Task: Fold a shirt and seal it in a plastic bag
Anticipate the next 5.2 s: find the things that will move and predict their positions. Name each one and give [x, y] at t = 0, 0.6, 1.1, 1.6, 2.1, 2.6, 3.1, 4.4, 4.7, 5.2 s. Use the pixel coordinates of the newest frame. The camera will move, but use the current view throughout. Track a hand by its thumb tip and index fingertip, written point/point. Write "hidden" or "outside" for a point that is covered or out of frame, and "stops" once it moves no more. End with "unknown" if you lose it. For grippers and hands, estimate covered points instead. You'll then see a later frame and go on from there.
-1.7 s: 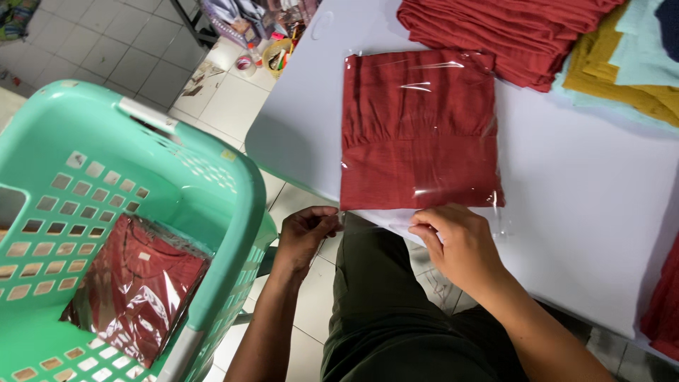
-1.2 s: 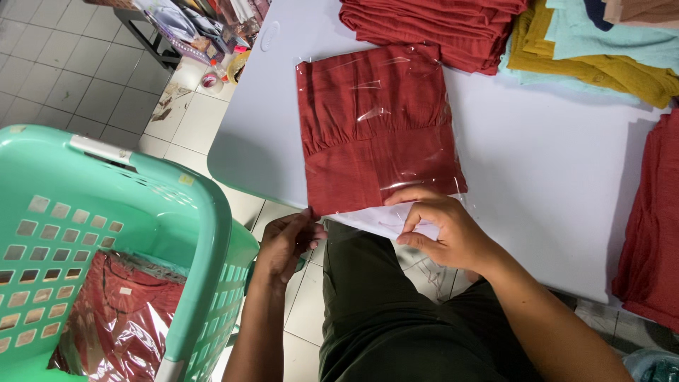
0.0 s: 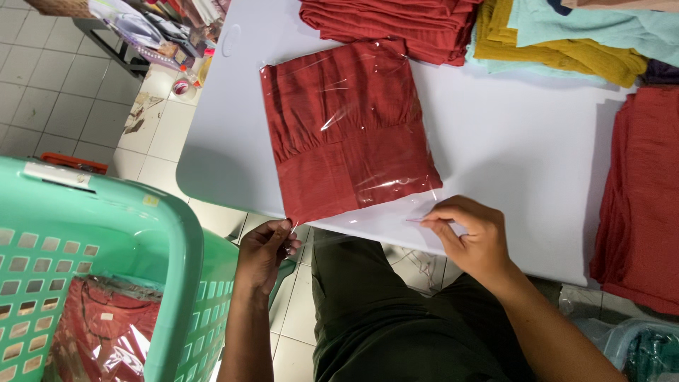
thin clear adhesive backing strip: [416, 221] [468, 207] [521, 194] [665, 340] hidden hidden hidden hidden hidden hidden
left hand: [287, 223]/[291, 226] [283, 224]/[286, 223] [283, 219]/[287, 219] [267, 203]/[278, 209] [266, 226]/[257, 215] [295, 235]/[292, 236] [281, 244]/[288, 229] [283, 210]/[282, 207] [288, 210]/[285, 205] [353, 147]/[333, 112]
right hand: [422, 220]/[425, 219] [489, 207]/[492, 214] [541, 195]/[530, 194] outside/[677, 345] outside [468, 200]/[456, 206] [450, 205]/[446, 207] [440, 172]/[460, 160] [441, 171]/[443, 168] [362, 142]/[361, 95]

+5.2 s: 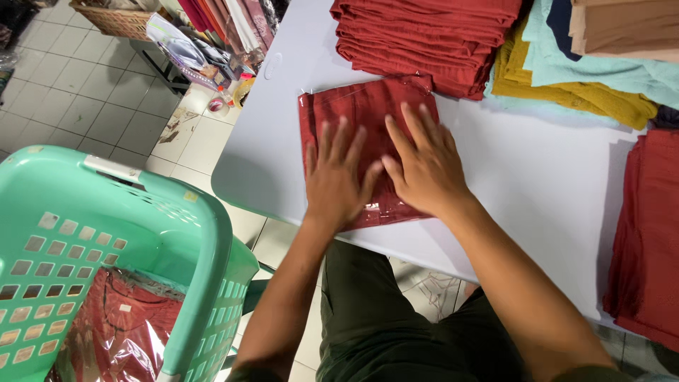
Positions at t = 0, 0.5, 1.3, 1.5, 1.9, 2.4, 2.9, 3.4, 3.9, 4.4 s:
red shirt in clear plastic bag: [373, 151] [372, 153] [390, 165] [395, 161] [379, 154] [395, 169] [397, 174] [396, 177] [398, 173] [390, 196]
left hand: [379, 164]/[363, 132] [358, 131]/[343, 107] [285, 157]/[287, 152] [270, 170]/[282, 176] [285, 170]/[298, 174] [323, 155]/[318, 159] [366, 146]/[359, 120] [372, 150]/[363, 127] [328, 159]/[316, 165] [302, 234]/[291, 242]
right hand: [387, 161]/[389, 120] [370, 134]/[386, 91] [366, 150]/[362, 118] [314, 189]/[337, 176] [357, 118]/[364, 130] [436, 146]/[446, 134] [407, 145]/[415, 104] [404, 147]/[411, 112] [460, 136]/[477, 124] [437, 143]/[466, 134]

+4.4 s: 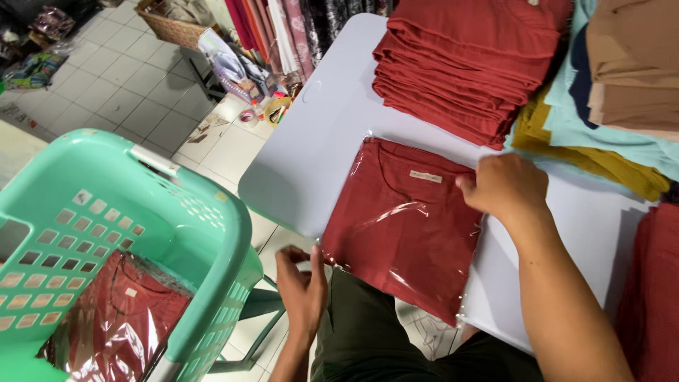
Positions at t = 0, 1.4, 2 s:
red shirt in clear plastic bag: [403, 225] [168, 301] [108, 331]
left hand: [317, 245]/[305, 252] [78, 377]/outside outside
right hand: [456, 182]/[485, 179] [149, 236]/[174, 217] [122, 284]/[140, 269]

